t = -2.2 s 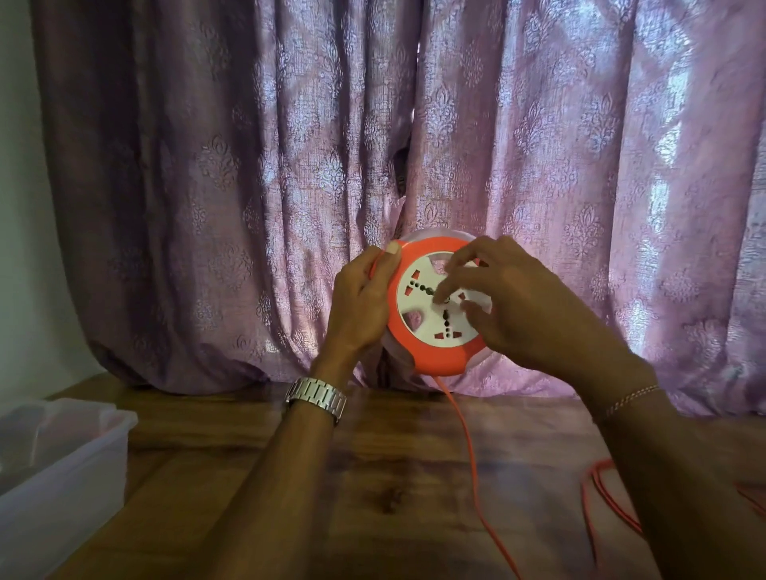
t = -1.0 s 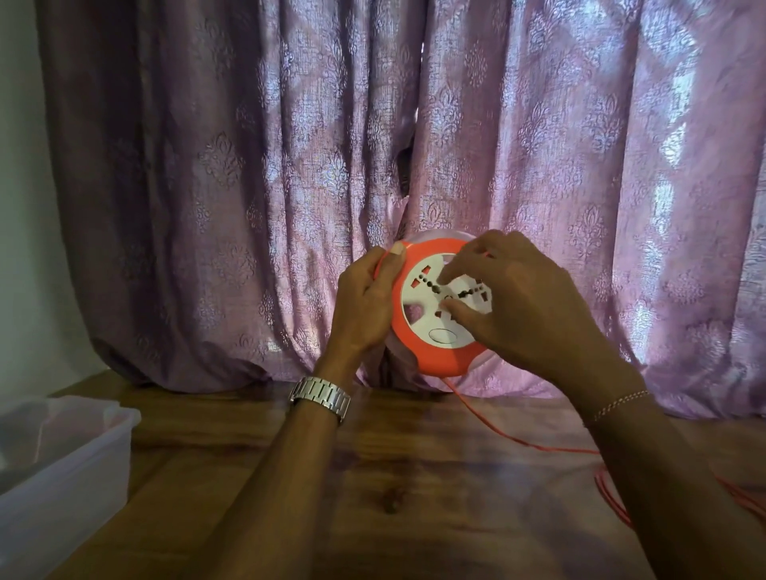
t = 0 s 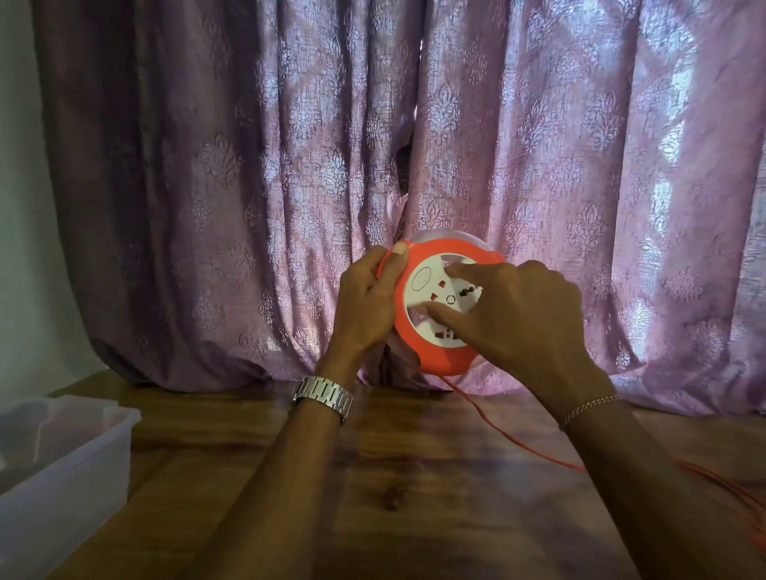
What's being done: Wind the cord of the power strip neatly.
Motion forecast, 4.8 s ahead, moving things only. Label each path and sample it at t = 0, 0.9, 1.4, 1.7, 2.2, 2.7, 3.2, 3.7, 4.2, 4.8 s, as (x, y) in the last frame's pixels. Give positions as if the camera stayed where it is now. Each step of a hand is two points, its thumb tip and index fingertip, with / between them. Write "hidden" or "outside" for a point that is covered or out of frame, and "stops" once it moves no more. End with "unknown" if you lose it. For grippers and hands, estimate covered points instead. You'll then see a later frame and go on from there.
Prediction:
right hand: (416, 307)/(449, 260) (427, 324)/(422, 262) (425, 311)/(444, 273) (471, 330)/(419, 321) (447, 327)/(410, 283) (415, 317)/(442, 264) (472, 323)/(416, 322) (435, 331)/(421, 272) (438, 313)/(439, 295) (432, 327)/(421, 268)

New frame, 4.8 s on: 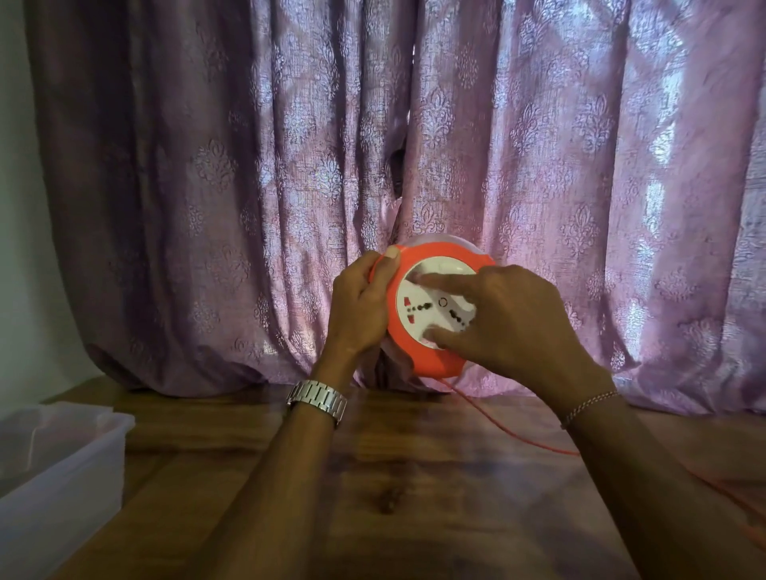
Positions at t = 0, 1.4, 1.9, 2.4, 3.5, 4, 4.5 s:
left hand: (395, 245)/(393, 286) (392, 245)/(386, 286) (399, 246)/(392, 284) (398, 244)/(391, 283) (403, 246)/(406, 277) (396, 244)/(391, 284) (394, 244)/(386, 285)
right hand: (425, 330)/(414, 271) (453, 329)/(408, 321) (411, 327)/(422, 263) (463, 328)/(425, 325) (420, 297)/(463, 280) (445, 330)/(401, 293) (406, 301)/(438, 250)

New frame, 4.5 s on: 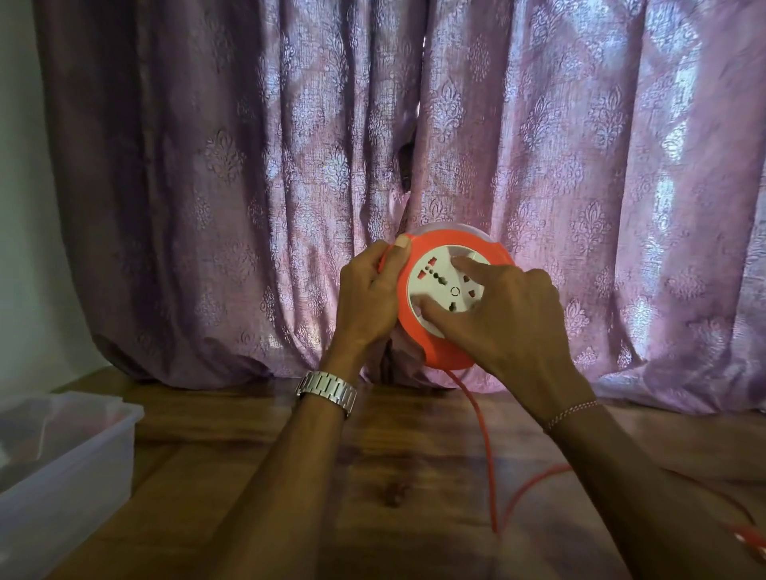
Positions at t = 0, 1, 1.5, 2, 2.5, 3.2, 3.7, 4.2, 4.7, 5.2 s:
right hand: (417, 295)/(449, 245) (444, 319)/(422, 264) (421, 305)/(455, 259) (467, 332)/(418, 315) (452, 328)/(425, 279) (469, 318)/(429, 313) (467, 325)/(422, 289) (426, 310)/(441, 256) (466, 335)/(425, 320) (421, 310)/(443, 257)

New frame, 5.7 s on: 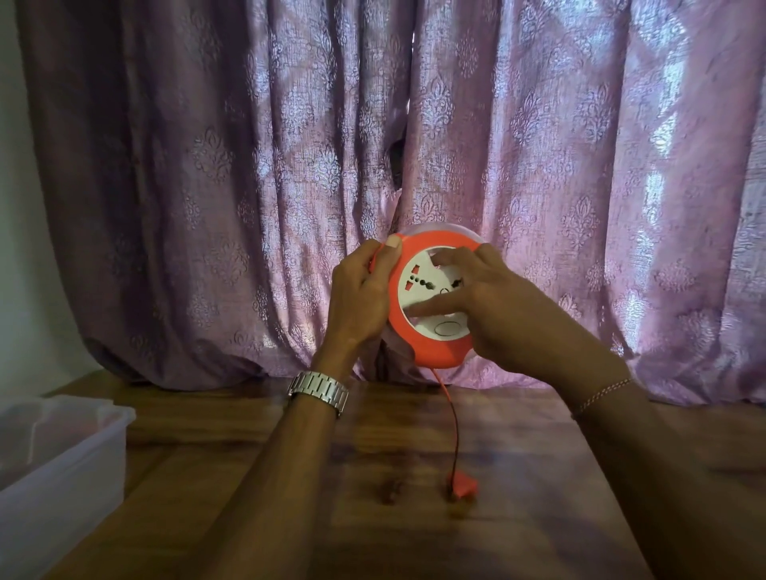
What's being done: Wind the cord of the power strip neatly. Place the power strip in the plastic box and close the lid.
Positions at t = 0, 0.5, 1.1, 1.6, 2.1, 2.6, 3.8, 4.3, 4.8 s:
round orange and white power strip reel: (440, 295) (442, 298) (439, 299) (440, 303) (442, 307) (443, 299) (388, 363) (235, 403) (173, 416)
clear plastic box with red handles: (53, 481) (53, 481) (53, 481) (53, 481) (53, 481) (53, 481) (53, 481) outside (60, 531)
left hand: (396, 237)/(390, 277) (398, 239)/(388, 280) (397, 238)/(381, 281) (403, 239)/(392, 281) (402, 240)/(392, 280) (395, 241)/(402, 272) (266, 290)/(292, 348) (52, 554)/(5, 539) (140, 483)/(109, 487)
right hand: (462, 324)/(411, 314) (417, 322)/(423, 257) (473, 328)/(419, 327) (458, 322)/(411, 296) (442, 330)/(420, 282) (420, 313)/(425, 254) (396, 361)/(406, 340) (260, 386)/(281, 364) (209, 393)/(230, 370)

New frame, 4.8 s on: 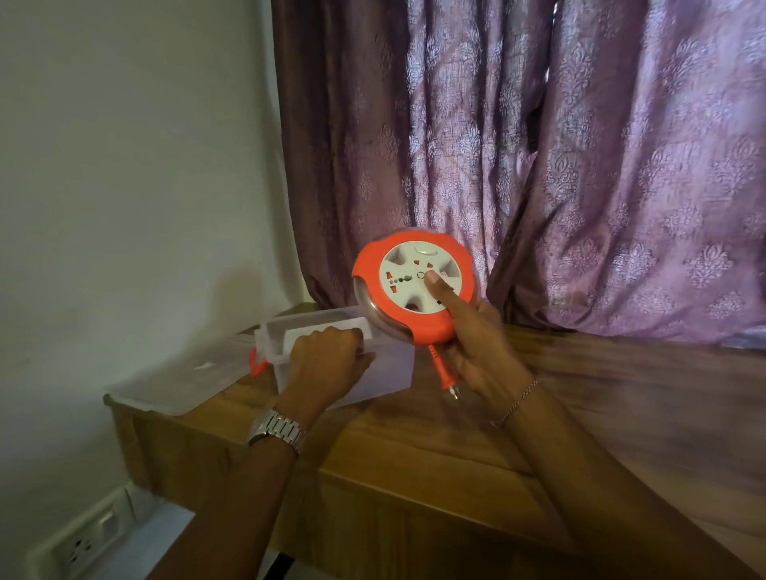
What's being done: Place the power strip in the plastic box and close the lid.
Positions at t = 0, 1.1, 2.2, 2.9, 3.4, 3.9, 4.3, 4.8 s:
round orange and white power strip reel: (416, 285) (563, 290) (530, 370) (534, 364) stops
clear plastic box with red handles: (337, 359) (552, 385) stops
clear plastic lid: (189, 375) (189, 375) (189, 375) (189, 375) (180, 367) (190, 349) (275, 285) (431, 277)
left hand: (370, 344)/(352, 345) (501, 369)/(496, 349) (499, 372)/(491, 364) (365, 353)/(343, 318) (183, 384)/(136, 384) (179, 381)/(134, 361) (215, 277)/(235, 297) (376, 279)/(375, 272)
right hand: (425, 281)/(426, 277) (593, 276)/(597, 276) (532, 354)/(550, 367) (366, 312)/(380, 297) (236, 347)/(252, 329) (249, 317)/(262, 326) (382, 235)/(349, 258) (510, 266)/(496, 266)

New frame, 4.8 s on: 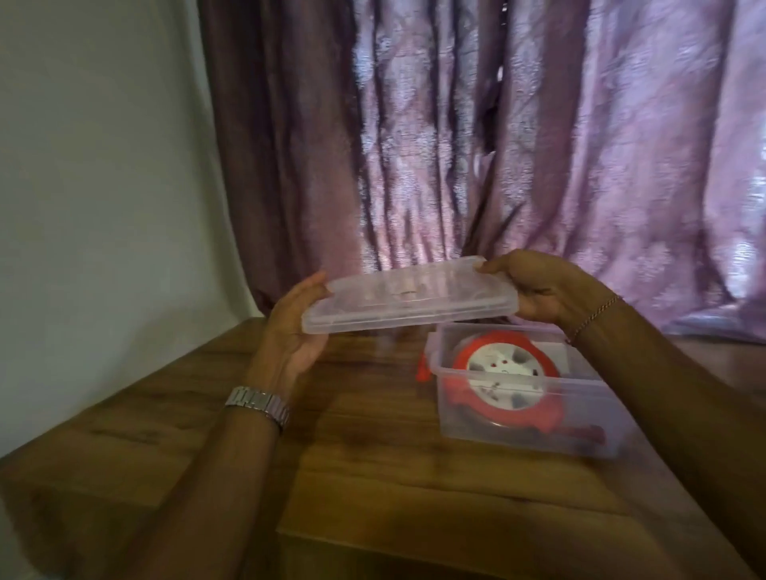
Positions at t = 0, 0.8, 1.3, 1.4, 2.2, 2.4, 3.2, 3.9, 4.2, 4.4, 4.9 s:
round orange and white power strip reel: (504, 378) (504, 378) (504, 378) (504, 378) (504, 378) (504, 378) (504, 378) (504, 378) (399, 356) (314, 355) (160, 373)
clear plastic box with red handles: (529, 392) (529, 392) (529, 392) (529, 392) (536, 393) (536, 393) (538, 392) (519, 387) (419, 371) (334, 365) (179, 377)
clear plastic lid: (409, 295) (530, 346) (535, 349) (537, 349) (544, 349) (543, 348) (544, 348) (525, 344) (416, 331) (327, 328) (162, 338)
left hand: (336, 293)/(334, 285) (442, 338)/(458, 327) (448, 342)/(460, 331) (450, 343)/(461, 332) (464, 332)/(453, 363) (462, 334)/(451, 364) (453, 331)/(436, 351) (434, 326)/(424, 341) (341, 322)/(335, 340) (251, 329)/(235, 345) (76, 369)/(49, 394)
right hand: (480, 272)/(466, 273) (600, 330)/(589, 341) (604, 340)/(590, 348) (604, 339)/(588, 347) (596, 327)/(644, 354) (596, 326)/(639, 353) (592, 326)/(642, 357) (584, 328)/(589, 333) (462, 307)/(464, 313) (365, 302)/(369, 306) (214, 306)/(220, 315)

